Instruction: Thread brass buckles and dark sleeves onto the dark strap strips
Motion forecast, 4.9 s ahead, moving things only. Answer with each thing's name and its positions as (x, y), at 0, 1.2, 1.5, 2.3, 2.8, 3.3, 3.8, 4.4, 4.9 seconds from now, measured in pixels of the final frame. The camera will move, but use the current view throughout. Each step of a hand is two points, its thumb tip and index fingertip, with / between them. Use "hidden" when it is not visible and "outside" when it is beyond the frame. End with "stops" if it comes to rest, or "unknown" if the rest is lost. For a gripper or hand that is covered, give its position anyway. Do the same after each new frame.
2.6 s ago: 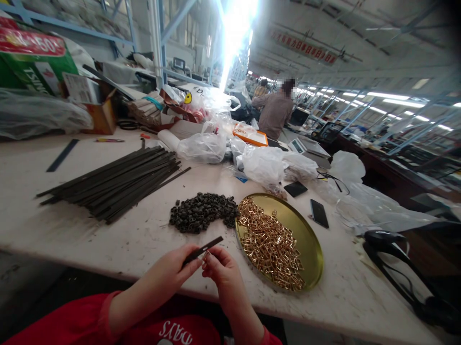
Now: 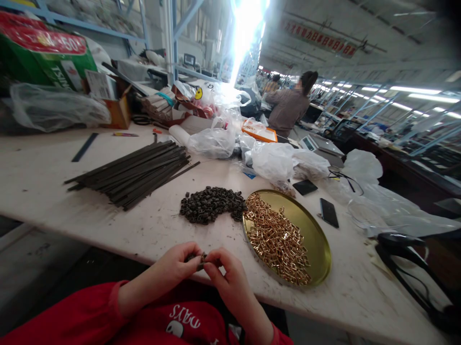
dark strap strip: (196, 258) (195, 260) (199, 265) (208, 248) (205, 236) (205, 242) (209, 241) (202, 244) (196, 261)
small dark sleeve: hidden hidden hidden hidden hidden hidden (216, 241) (208, 244) (200, 257)
left hand: (203, 258)/(200, 264) (203, 263)/(204, 268) (202, 261)/(198, 276) (215, 247)/(215, 256) (211, 238)/(210, 247) (209, 242)/(208, 252) (211, 243)/(208, 254) (205, 247)/(211, 230) (204, 253)/(205, 234)
right hand: (207, 265)/(204, 265) (206, 270)/(201, 259) (210, 266)/(201, 260) (214, 240)/(215, 238) (234, 220)/(231, 222) (232, 226)/(227, 228) (218, 239)/(217, 244) (217, 241)/(210, 247) (204, 257)/(203, 248)

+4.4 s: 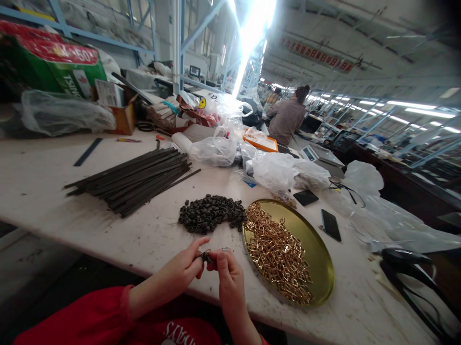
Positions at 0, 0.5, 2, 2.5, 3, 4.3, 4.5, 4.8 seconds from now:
dark strap strip: (200, 257) (193, 276) (193, 294) (193, 301) (197, 302) (208, 293) (207, 289) (206, 283)
small dark sleeve: (206, 257) (198, 271) (197, 294) (196, 299) (200, 300) (212, 294) (212, 290) (210, 284)
left hand: (203, 260)/(210, 242) (201, 267)/(203, 245) (197, 297)/(200, 289) (195, 302)/(186, 322) (198, 304)/(190, 323) (204, 290)/(195, 304) (204, 286)/(196, 300) (204, 283)/(197, 294)
right hand: (215, 254)/(208, 260) (201, 271)/(201, 262) (203, 291)/(200, 295) (203, 302)/(200, 304) (207, 298)/(203, 297) (222, 288)/(213, 276) (223, 286)/(214, 275) (222, 278)/(205, 275)

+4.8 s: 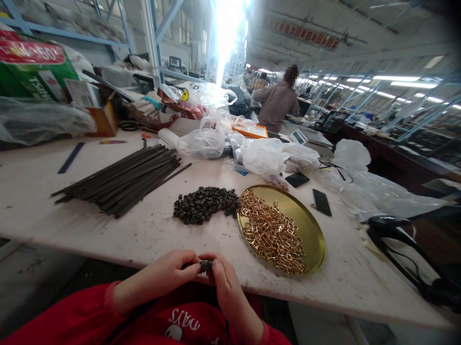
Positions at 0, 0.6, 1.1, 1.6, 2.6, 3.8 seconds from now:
dark strap strip: (201, 265) (199, 251) (182, 227) stops
small dark sleeve: (205, 265) (203, 252) (212, 238) stops
dark strap strip: hidden hidden hidden (170, 173) (187, 246) (193, 242)
left hand: (200, 266)/(196, 277) (196, 251)/(197, 257) (174, 178)/(173, 179) (167, 177)/(171, 175) (189, 251)/(197, 250) (188, 246)/(198, 239)
right hand: (216, 260)/(202, 260) (205, 256)/(199, 245) (208, 247)/(210, 231) (217, 242)/(216, 227) (222, 223)/(224, 223) (229, 232)/(231, 226)

